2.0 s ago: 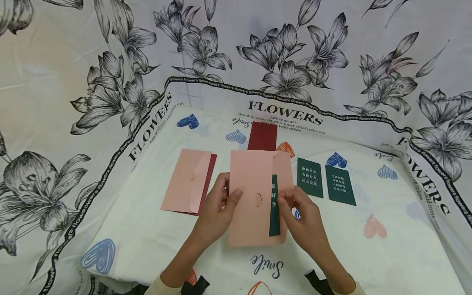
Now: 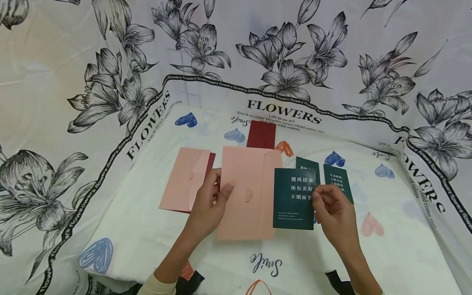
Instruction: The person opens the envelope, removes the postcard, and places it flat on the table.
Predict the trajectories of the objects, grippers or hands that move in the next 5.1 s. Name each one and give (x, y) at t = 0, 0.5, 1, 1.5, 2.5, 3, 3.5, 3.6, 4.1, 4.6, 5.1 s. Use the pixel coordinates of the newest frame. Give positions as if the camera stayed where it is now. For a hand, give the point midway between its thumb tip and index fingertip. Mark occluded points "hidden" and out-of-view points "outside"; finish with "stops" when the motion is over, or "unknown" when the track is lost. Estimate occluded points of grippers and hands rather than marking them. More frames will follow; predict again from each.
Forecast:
pink envelope: (247, 193) (245, 193) (242, 193) (243, 194) (241, 194) (244, 196) (246, 196) (247, 195) (259, 200) stops
green postcard with three lines of text: (294, 199) (307, 198) (327, 196) (360, 191) (369, 188) (369, 190) stops
left hand: (228, 182) (225, 179) (223, 179) (223, 180) (223, 178) (226, 179) (227, 179) (229, 180) (241, 183) (243, 186) (243, 188)
right hand: (311, 194) (326, 195) (348, 194) (379, 190) (390, 188) (386, 193) (376, 183) (364, 176) (285, 195) (276, 200) (275, 204)

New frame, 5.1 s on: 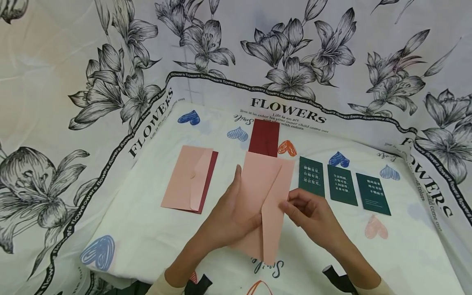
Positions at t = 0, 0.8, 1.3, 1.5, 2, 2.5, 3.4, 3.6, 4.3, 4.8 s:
pink envelope: (263, 203) (264, 203) (257, 200) (250, 199) (205, 183) (194, 172) (190, 178) (191, 177) (186, 177) (186, 177)
left hand: (246, 189) (247, 189) (244, 185) (236, 184) (192, 163) (179, 154) (175, 165) (176, 163) (202, 180) (208, 188)
right hand: (278, 205) (278, 204) (264, 202) (258, 200) (260, 199) (264, 199) (264, 192) (270, 174) (270, 154) (272, 150)

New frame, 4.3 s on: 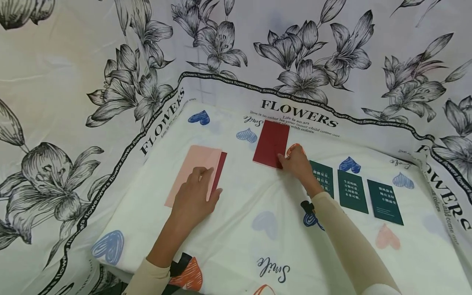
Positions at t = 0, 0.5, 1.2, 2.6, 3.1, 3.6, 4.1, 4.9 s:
dark red envelope: (271, 144) (275, 143) (272, 154) (270, 200) (275, 202) (281, 201) stops
green postcard with four large characters: hidden hidden hidden hidden hidden (300, 207) (301, 210) (305, 223)
left hand: (210, 180) (216, 189) (236, 186) (257, 194) (261, 196) (259, 193) (260, 195) (264, 199)
right hand: (279, 156) (282, 152) (277, 171) (270, 216) (279, 220) (308, 219) stops

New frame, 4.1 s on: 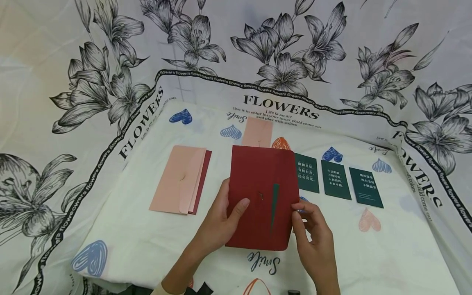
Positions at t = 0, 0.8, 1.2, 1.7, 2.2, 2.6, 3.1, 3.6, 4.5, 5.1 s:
dark red envelope: (260, 197) (262, 200) (258, 198) (248, 193) (243, 194) (241, 194) (243, 192) (253, 196) (258, 203) (256, 205)
green postcard with four large characters: (275, 205) (280, 222) (287, 211) (320, 209) (319, 221) (317, 222) (316, 220) (307, 223) stops
left hand: (244, 191) (248, 195) (244, 194) (233, 188) (230, 188) (230, 188) (232, 188) (241, 190) (251, 200) (243, 196)
right hand: (289, 211) (290, 211) (310, 208) (350, 208) (345, 212) (338, 215) (335, 219) (309, 204) (275, 208) (275, 209)

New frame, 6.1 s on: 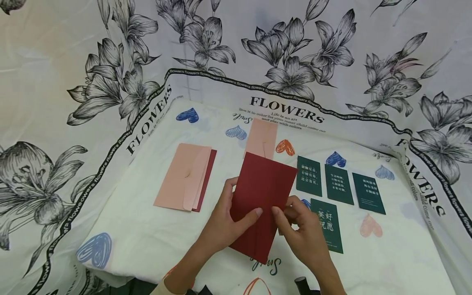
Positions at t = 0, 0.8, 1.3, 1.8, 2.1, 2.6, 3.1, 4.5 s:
dark red envelope: (260, 206) (183, 172) stops
pink envelope: (261, 140) (261, 140) (261, 140) (261, 140) (259, 140) (255, 138) (260, 137) (240, 191)
left hand: (249, 196) (171, 159) (168, 171) (187, 173) (205, 188) (216, 194) (221, 195) (228, 182)
right hand: (269, 209) (274, 207) (274, 208) (274, 163) (266, 151) (263, 152) (265, 154) (245, 217)

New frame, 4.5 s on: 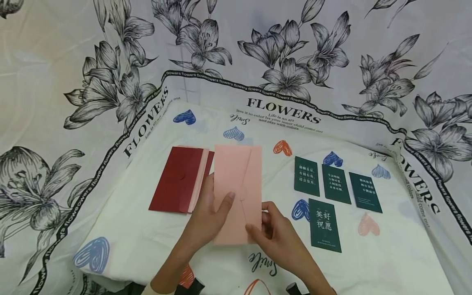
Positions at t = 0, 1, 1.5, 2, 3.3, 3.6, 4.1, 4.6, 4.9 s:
pink envelope: (237, 194) (245, 192) (249, 196) (259, 202) (249, 198) (249, 197) (247, 196) (243, 203) (241, 203)
green postcard with four large characters: hidden (257, 205) (262, 210) (270, 216) (289, 205) (306, 204) (359, 211) (372, 229) (364, 233)
left hand: (225, 184) (226, 181) (230, 184) (242, 190) (230, 188) (228, 187) (227, 186) (225, 181) (220, 179)
right hand: (243, 219) (272, 203) (273, 205) (266, 210) (308, 198) (329, 198) (384, 207) (394, 223) (383, 226)

